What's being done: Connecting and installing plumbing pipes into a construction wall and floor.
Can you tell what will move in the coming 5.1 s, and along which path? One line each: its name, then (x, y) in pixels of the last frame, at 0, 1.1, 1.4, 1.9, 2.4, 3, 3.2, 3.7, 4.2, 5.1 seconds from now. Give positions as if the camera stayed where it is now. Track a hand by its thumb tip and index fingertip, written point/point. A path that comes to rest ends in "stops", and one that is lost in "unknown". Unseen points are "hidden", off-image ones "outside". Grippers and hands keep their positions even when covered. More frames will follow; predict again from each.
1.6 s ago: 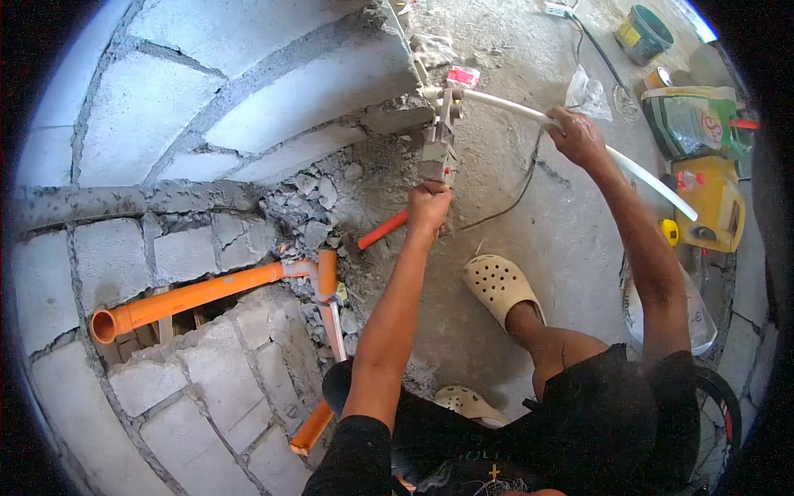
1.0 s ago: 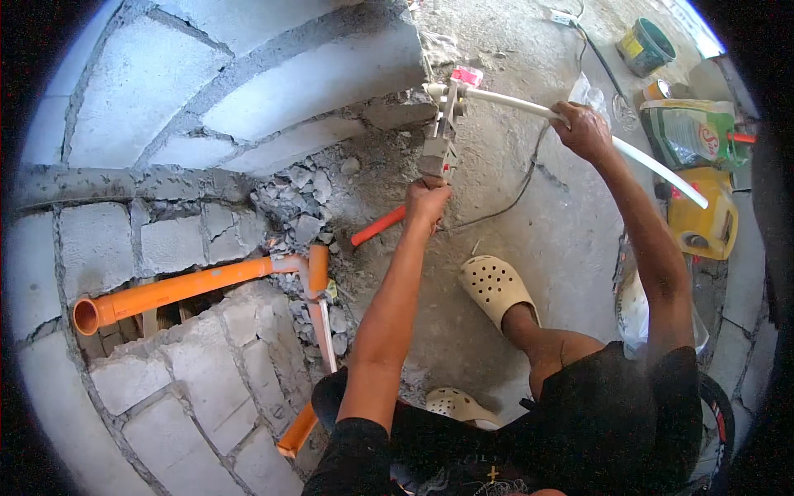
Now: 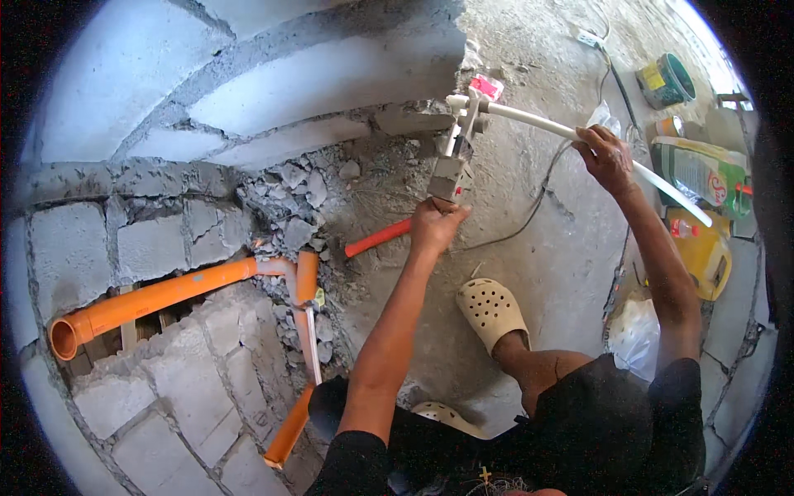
pipe fusion welding tool: (450, 171) (458, 173) (456, 172) (458, 173) (458, 174) (460, 173) (458, 173) (459, 173) (460, 171) (468, 168)
right hand: (578, 143)/(580, 133) (580, 147)/(586, 140) (579, 144)/(585, 139) (579, 140)/(585, 141) (576, 135)/(589, 153) (576, 136)/(585, 155) (573, 140)/(583, 153) (570, 145)/(583, 146) (568, 141)/(580, 138) (546, 126)/(552, 129)

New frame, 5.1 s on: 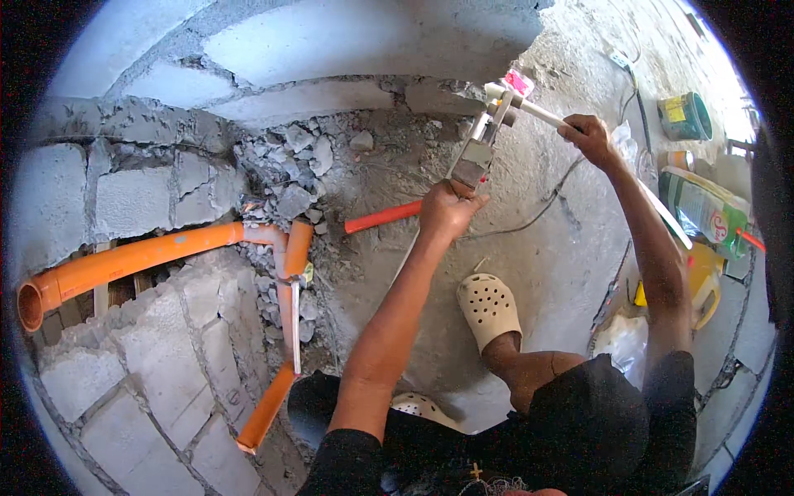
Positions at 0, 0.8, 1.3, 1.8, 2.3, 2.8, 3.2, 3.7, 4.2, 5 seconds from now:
pipe fusion welding tool: (476, 156) (483, 156) (479, 154) (479, 154) (478, 154) (480, 155) (483, 154) (496, 147) (463, 146) (454, 177)
short white plastic pipe: (605, 153) (599, 150) (599, 148) (597, 149) (596, 150) (597, 150) (601, 150) (604, 144) (598, 152) (602, 170)
left hand: (483, 201)/(466, 197) (491, 198)/(475, 194) (491, 198)/(474, 194) (489, 199)/(473, 194) (488, 197)/(471, 193) (489, 197)/(471, 194) (493, 194)/(477, 190) (506, 180)/(490, 181) (480, 176)/(462, 189) (468, 209)/(453, 219)
right hand: (560, 129)/(563, 133) (561, 129)/(568, 122) (558, 129)/(568, 122) (556, 128)/(565, 122) (554, 126)/(563, 125) (556, 125)/(563, 125) (557, 123)/(566, 125) (563, 119)/(566, 116) (540, 115)/(548, 117) (536, 138)/(548, 135)

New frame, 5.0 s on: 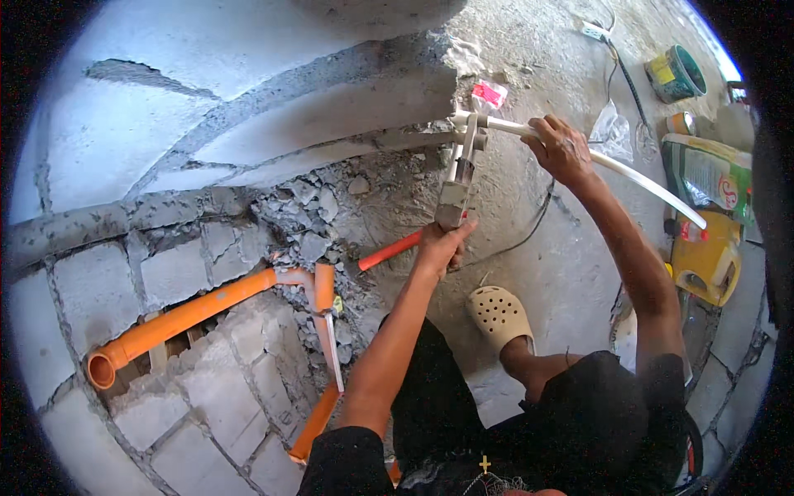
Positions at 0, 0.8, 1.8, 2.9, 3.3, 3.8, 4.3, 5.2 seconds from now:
pipe fusion welding tool: (455, 195) (461, 202) (465, 207) (469, 209) (469, 209) (469, 209) (506, 226) (551, 156)
short white plastic pipe: (598, 157) (611, 171) (613, 181) (613, 186) (612, 186) (623, 193) (648, 216) (657, 232)
left hand: (473, 223)/(462, 234) (477, 233)/(468, 229) (477, 234)/(470, 231) (477, 238)/(471, 231) (477, 238)/(470, 231) (477, 238)/(472, 231) (496, 258)/(484, 249) (569, 181)/(563, 183)
right hand: (526, 140)/(538, 134) (542, 147)/(551, 142) (546, 152)/(558, 153) (552, 156)/(566, 160) (554, 155)/(566, 159) (566, 158)/(577, 162) (606, 174)/(612, 181) (645, 213)/(649, 220)

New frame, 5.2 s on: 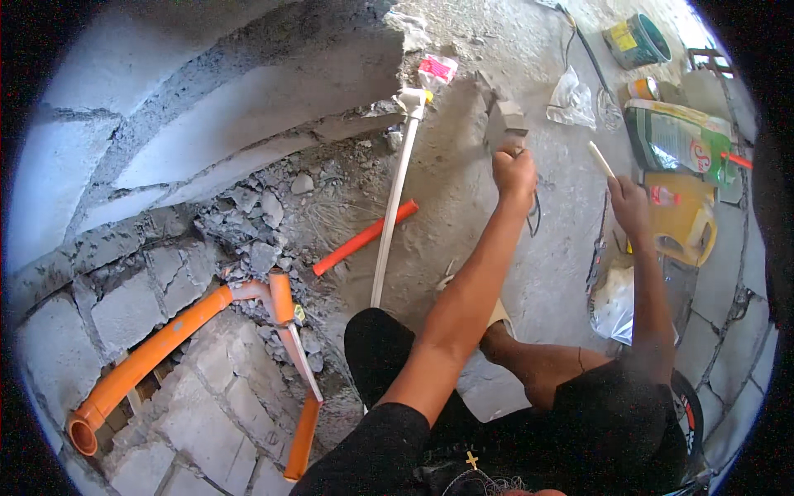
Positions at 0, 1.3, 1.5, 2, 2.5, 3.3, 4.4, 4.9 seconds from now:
pipe fusion welding tool: (507, 128) (531, 154) stops
short white plastic pipe: (624, 196) (610, 186) (618, 196) (613, 215) (614, 189) (613, 140) (599, 121) (591, 119)
long white pipe with elbow fitting: (391, 217) (394, 182) (409, 211) (399, 214) (374, 201) (385, 152) stops
left hand: (527, 152)/(520, 154) (407, 168)/(397, 174) (432, 173)/(422, 182) (408, 182)/(408, 197) (380, 174)/(377, 189) (388, 125)/(383, 149) (381, 130)/(381, 157) (380, 129)/(380, 157)
right hand: (610, 178)/(614, 184) (579, 152)/(581, 149) (580, 158)/(582, 150) (557, 165)/(557, 150) (527, 128)/(535, 122) (519, 77)/(527, 71) (491, 71)/(501, 65) (485, 73)/(493, 65)

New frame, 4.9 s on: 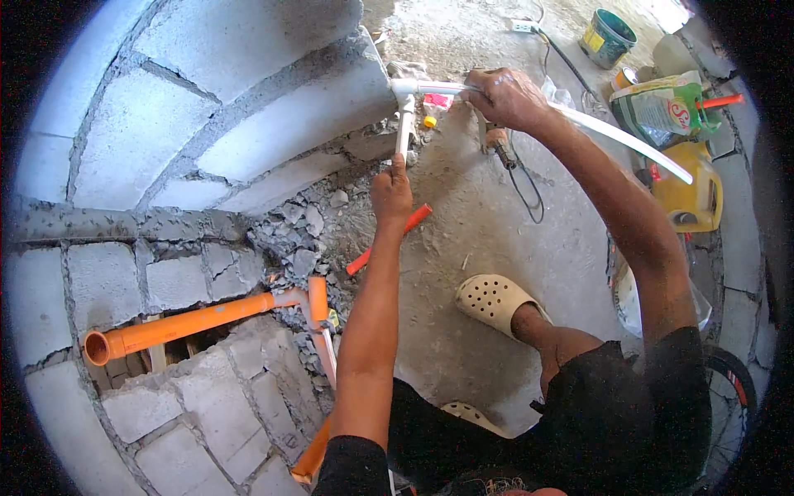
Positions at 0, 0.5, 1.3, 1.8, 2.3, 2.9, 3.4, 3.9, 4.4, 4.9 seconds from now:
short white plastic pipe: (564, 112) (559, 109) (556, 129) (527, 146) (546, 150) (545, 147) (551, 145) stops
long white pipe with elbow fitting: (399, 171) (401, 168) (404, 211) (395, 314) (394, 301) (393, 286) stops
left hand: (399, 154)/(404, 182) (401, 156)/(405, 185) (396, 190)/(408, 213) (393, 286)/(401, 298) (390, 277)/(404, 287) (401, 259)/(408, 270) (401, 265)/(408, 275) (399, 260)/(410, 267) stops
right hand: (469, 95)/(476, 89) (464, 94)/(473, 87) (465, 118)/(466, 109) (463, 140)/(469, 129) (463, 140)/(470, 131) (465, 146)/(473, 139) stops

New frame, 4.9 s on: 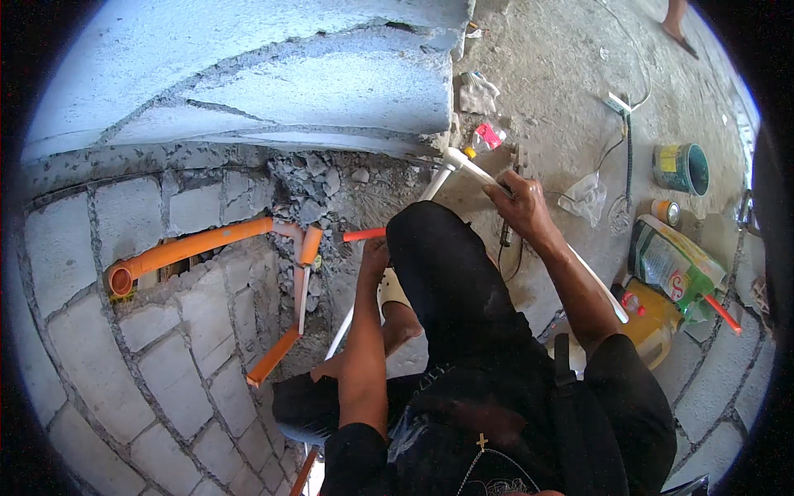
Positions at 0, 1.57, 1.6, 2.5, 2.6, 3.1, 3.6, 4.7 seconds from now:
long white pipe with elbow fitting: (376, 263) (377, 262) (377, 263) (376, 265) (375, 265) (379, 264) (377, 264) (385, 248)
left hand: (391, 237)/(397, 246) (392, 238)/(399, 244) (392, 238)/(399, 244) (392, 243)/(397, 239) (392, 244)/(396, 240) (394, 243)/(400, 240) (394, 240)/(399, 244) (426, 201)/(408, 214)
right hand: (489, 189)/(503, 192) (490, 188)/(502, 190) (490, 188)/(502, 190) (490, 188)/(504, 192) (489, 189)/(504, 192) (491, 188)/(506, 191) (494, 186)/(507, 191) (503, 211)/(512, 187)

